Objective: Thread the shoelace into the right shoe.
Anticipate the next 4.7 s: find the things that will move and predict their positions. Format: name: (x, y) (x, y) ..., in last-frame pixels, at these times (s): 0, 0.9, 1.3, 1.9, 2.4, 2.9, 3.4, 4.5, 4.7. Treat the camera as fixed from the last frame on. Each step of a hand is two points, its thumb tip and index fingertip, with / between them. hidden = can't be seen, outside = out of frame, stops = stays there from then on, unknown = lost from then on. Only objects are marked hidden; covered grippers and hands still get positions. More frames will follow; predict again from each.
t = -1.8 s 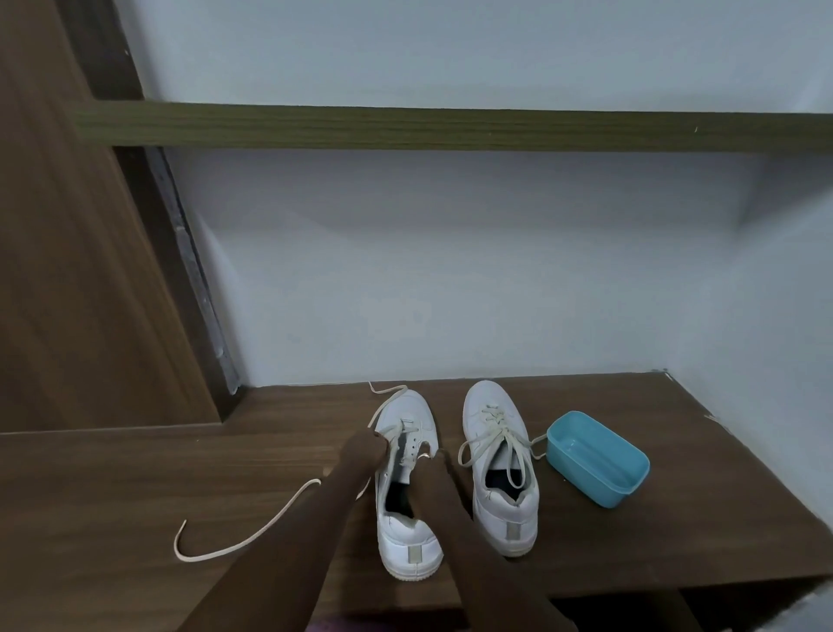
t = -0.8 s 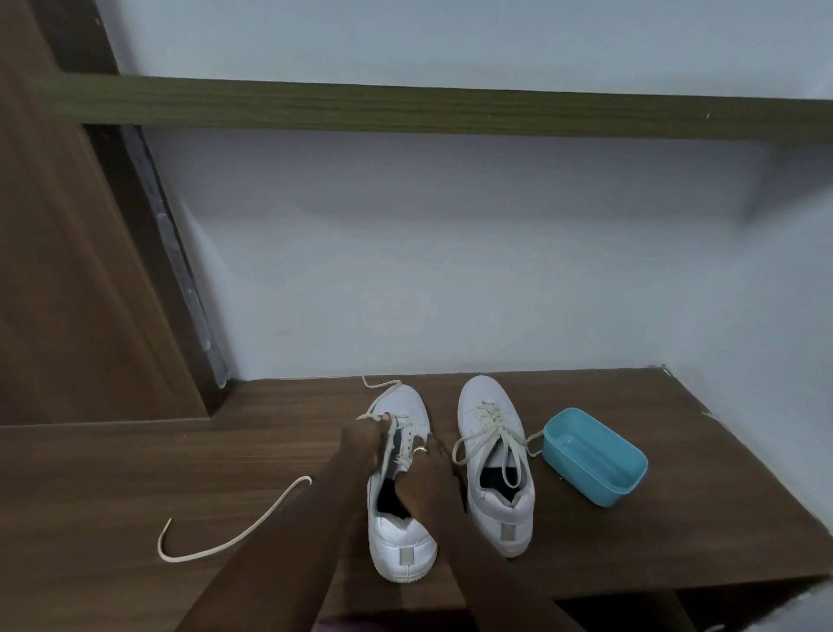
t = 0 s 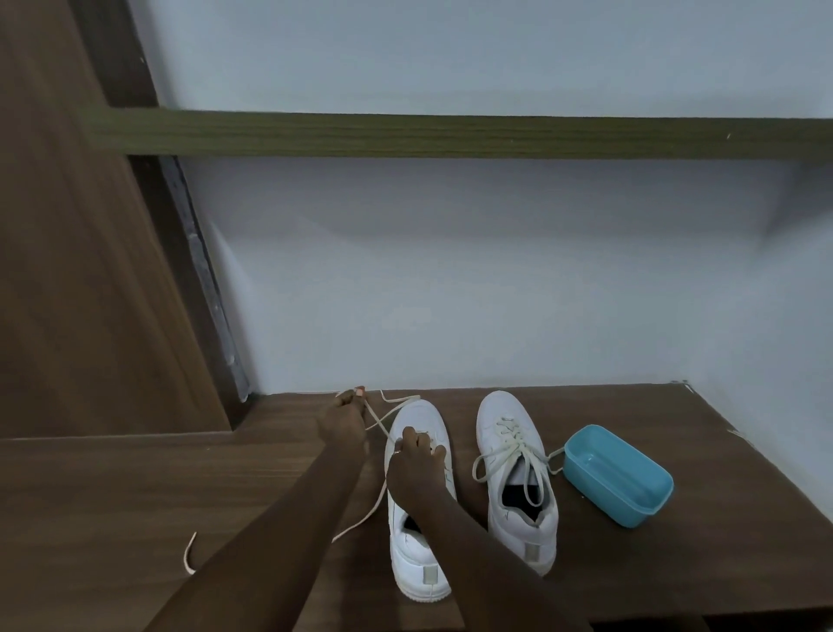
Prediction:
cream shoelace: (383, 427) (379, 493) (362, 459) (343, 444) (350, 475) (360, 502) (391, 450) (429, 442) (429, 444)
left hand: (361, 395)/(363, 394) (358, 373)/(357, 372) (339, 352)/(337, 351) (347, 362)/(348, 366) (357, 366)/(358, 373) (352, 363)/(357, 363) (390, 398)/(393, 408) (422, 448)/(416, 435) (415, 449)/(414, 429)
right hand: (392, 472)/(402, 458) (367, 397)/(355, 399) (384, 471)/(383, 463) (357, 427)/(340, 440) (358, 394)/(345, 391) (362, 459)/(342, 458) (420, 447)/(440, 448) (445, 454)/(447, 451) (444, 454)/(452, 453)

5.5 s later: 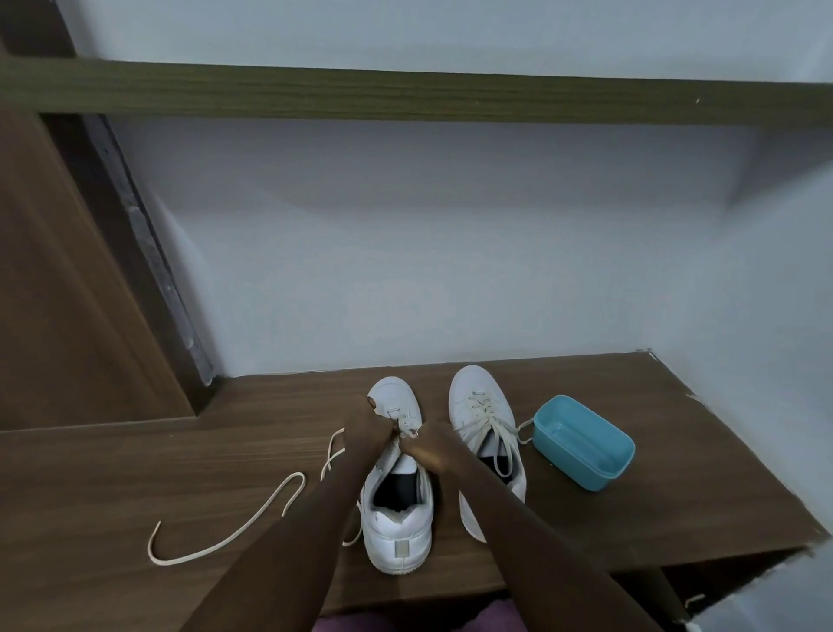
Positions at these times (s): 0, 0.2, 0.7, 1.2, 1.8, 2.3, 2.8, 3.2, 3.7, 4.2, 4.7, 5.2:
cream shoelace: (404, 427) (401, 424) (408, 421) (429, 418) (402, 418) (425, 421) (403, 418) (422, 423) (413, 428) (395, 428) stops
left hand: (391, 427)/(379, 412) (393, 424)/(378, 408) (388, 432)/(390, 420) (412, 415)/(396, 437) (400, 422)/(390, 447) (403, 425)/(406, 439) (403, 425)/(397, 454) (401, 424)/(400, 437) (395, 437)/(386, 433) (374, 438)/(375, 433) (362, 428)/(371, 435) (349, 428)/(353, 427)
right hand: (401, 441)/(421, 454) (403, 423)/(417, 445) (443, 407)/(440, 409) (548, 381)/(550, 381) (431, 411)/(422, 410) (556, 378)/(562, 377) (429, 417)/(424, 415) (489, 397)/(486, 390) (493, 396)/(488, 389) (396, 430)/(420, 423) (429, 425)/(425, 423) (437, 430)/(428, 432)

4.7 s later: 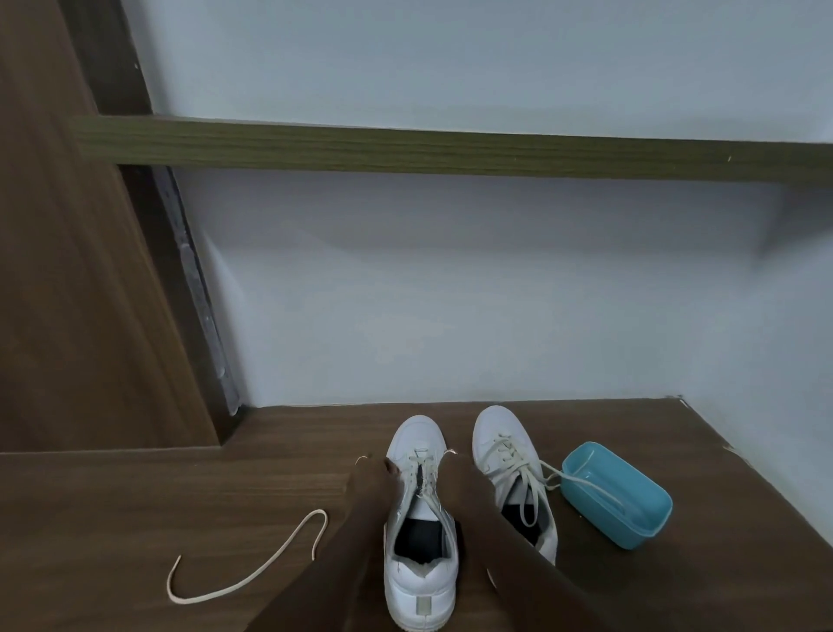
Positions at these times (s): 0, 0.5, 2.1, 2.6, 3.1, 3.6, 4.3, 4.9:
white sneaker: (420, 520) (420, 525) hidden hidden (420, 525) (426, 542) (426, 542) (421, 527)
cream shoelace: (420, 466) (421, 471) hidden hidden (463, 469) (469, 487) (433, 473) (435, 471)
left hand: (386, 467)/(394, 475) (373, 466)/(376, 465) unknown

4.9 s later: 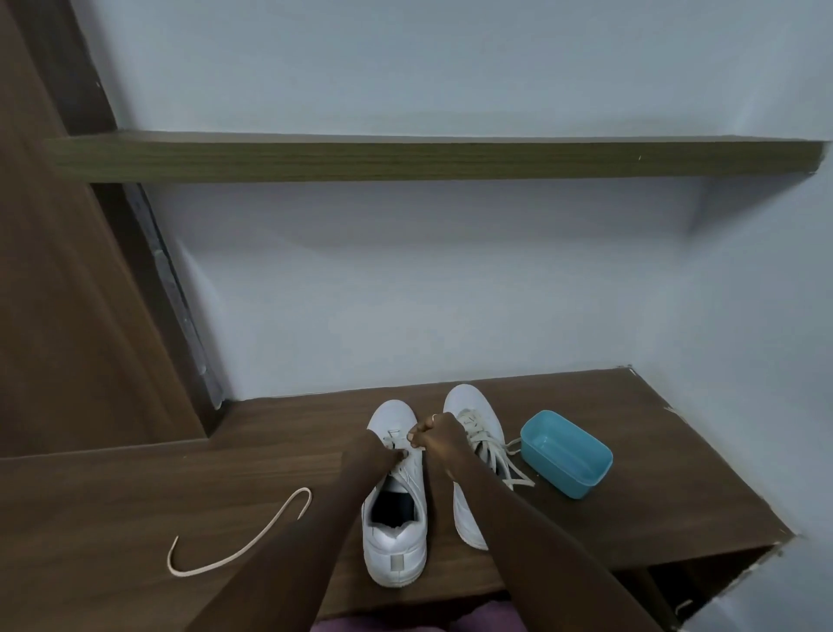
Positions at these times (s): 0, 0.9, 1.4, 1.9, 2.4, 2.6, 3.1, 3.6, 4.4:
cream shoelace: (406, 444) (383, 445) (384, 443) (356, 459) (362, 463) (376, 450) (363, 460) (353, 473) (361, 469)
left hand: (404, 445)/(383, 461) (364, 439)/(358, 464) (360, 439)/(367, 446) (198, 457)/(206, 470) (301, 474)/(297, 478) (365, 452)/(368, 443) (303, 486)/(313, 488) (299, 502)/(296, 512) (349, 485)/(359, 501)
right hand: (413, 444)/(409, 442) (391, 439)/(390, 446) (394, 440)/(393, 432) (410, 481)/(398, 461) (414, 475)/(402, 456) (414, 474)/(403, 453) (417, 476)/(404, 453) (415, 477)/(404, 461) (410, 471)/(401, 456)

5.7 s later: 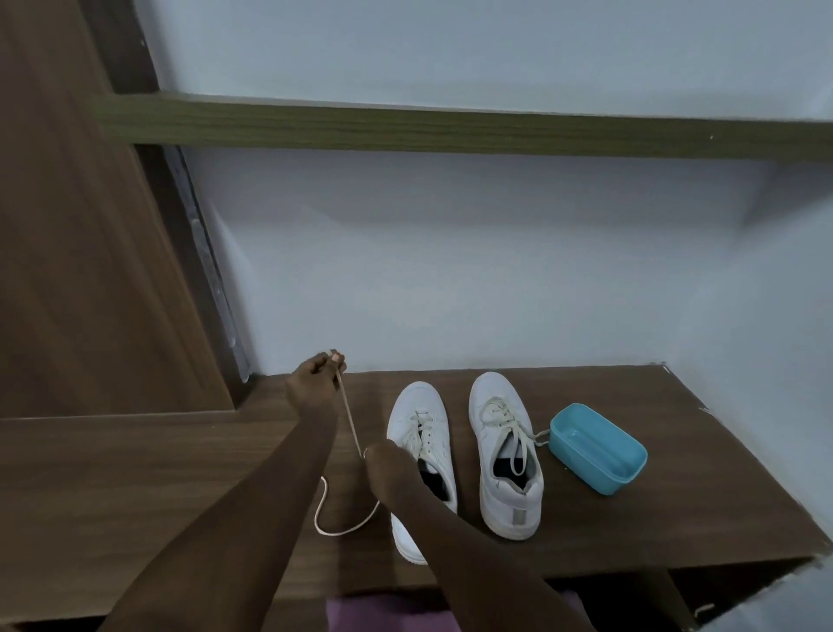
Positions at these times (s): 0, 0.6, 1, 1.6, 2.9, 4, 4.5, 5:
cream shoelace: (359, 450) (365, 448) (369, 428) (357, 431) (434, 424) (433, 428) (446, 427) (461, 426)
left hand: (339, 359)/(337, 357) (356, 261)/(352, 255) (363, 200)/(362, 194) (379, 196)/(383, 191) (423, 426)/(425, 412) (425, 435)/(406, 422) (418, 431)/(420, 424) (427, 457)/(437, 427)
right hand: (380, 455)/(375, 452) (377, 477)/(382, 475) (375, 478)/(382, 468) (364, 462)/(367, 457) (450, 436)/(455, 444) (446, 412)/(442, 436) unknown

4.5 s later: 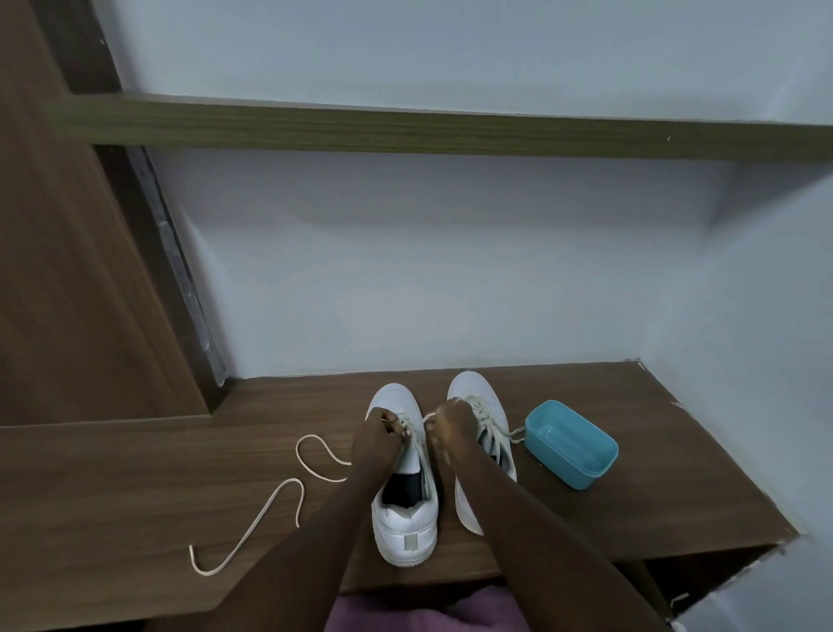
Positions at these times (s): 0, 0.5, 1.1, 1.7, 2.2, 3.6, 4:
cream shoelace: (422, 428) (435, 426) (432, 431) (430, 429) (420, 437) (393, 425) (423, 434)
left hand: (394, 432)/(397, 425) (403, 458)/(414, 428) (405, 465)/(413, 434) (386, 508)/(404, 467) (380, 461)/(375, 470) (353, 426)/(355, 422) (398, 429)/(387, 449)

